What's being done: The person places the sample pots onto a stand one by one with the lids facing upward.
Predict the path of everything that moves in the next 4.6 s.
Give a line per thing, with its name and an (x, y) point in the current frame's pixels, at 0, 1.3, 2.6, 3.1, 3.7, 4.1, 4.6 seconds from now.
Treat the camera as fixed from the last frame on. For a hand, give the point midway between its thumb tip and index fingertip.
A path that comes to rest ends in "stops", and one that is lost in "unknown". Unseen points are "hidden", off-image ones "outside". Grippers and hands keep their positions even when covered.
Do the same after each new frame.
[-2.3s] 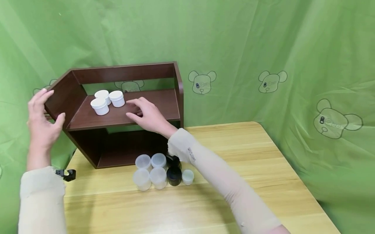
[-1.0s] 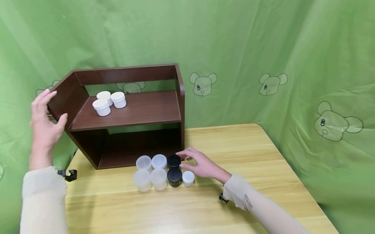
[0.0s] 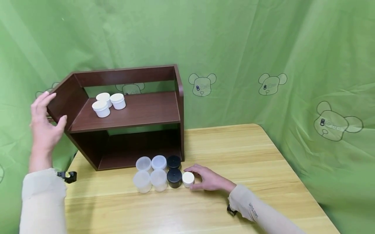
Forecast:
small white sample pot: (188, 179) (189, 176) (180, 157) (167, 149) (150, 134) (141, 123) (134, 114)
right hand: (196, 178) (197, 176) (188, 157) (174, 149) (158, 134) (149, 123) (142, 114)

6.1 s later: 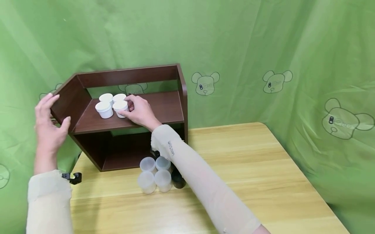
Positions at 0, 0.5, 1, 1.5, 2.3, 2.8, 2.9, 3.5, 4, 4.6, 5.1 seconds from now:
left hand: (74, 107) (75, 107) (75, 106) (74, 107) (74, 107) (77, 103) (81, 104) (133, 133) (154, 164) (159, 177) (159, 179)
right hand: (132, 106) (131, 107) (131, 106) (133, 105) (153, 98) (180, 82) (185, 80) (191, 83) (190, 89) stops

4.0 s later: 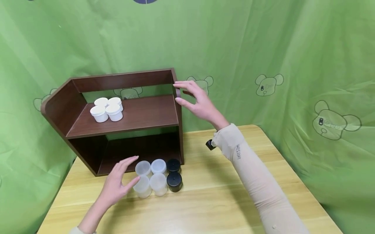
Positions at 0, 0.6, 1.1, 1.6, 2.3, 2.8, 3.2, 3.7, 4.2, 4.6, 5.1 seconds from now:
translucent plastic sample pot: (142, 187) (142, 186) (142, 186) (142, 186) (141, 187) (141, 188) (141, 187) (137, 180) (133, 164) (130, 148) (128, 124)
left hand: (149, 166) (154, 180) (154, 182) (154, 183) (154, 184) (155, 185) (154, 184) (150, 176) (147, 161) (142, 145) (141, 122)

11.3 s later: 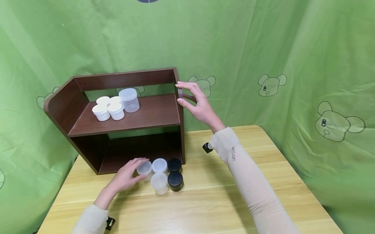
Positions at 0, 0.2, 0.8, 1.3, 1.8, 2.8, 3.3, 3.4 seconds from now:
translucent plastic sample pot: (145, 170) (145, 170) (145, 170) (144, 168) (141, 161) (135, 139) (132, 127) (132, 125)
left hand: (157, 167) (158, 167) (158, 167) (156, 165) (153, 158) (146, 137) (143, 125) (143, 123)

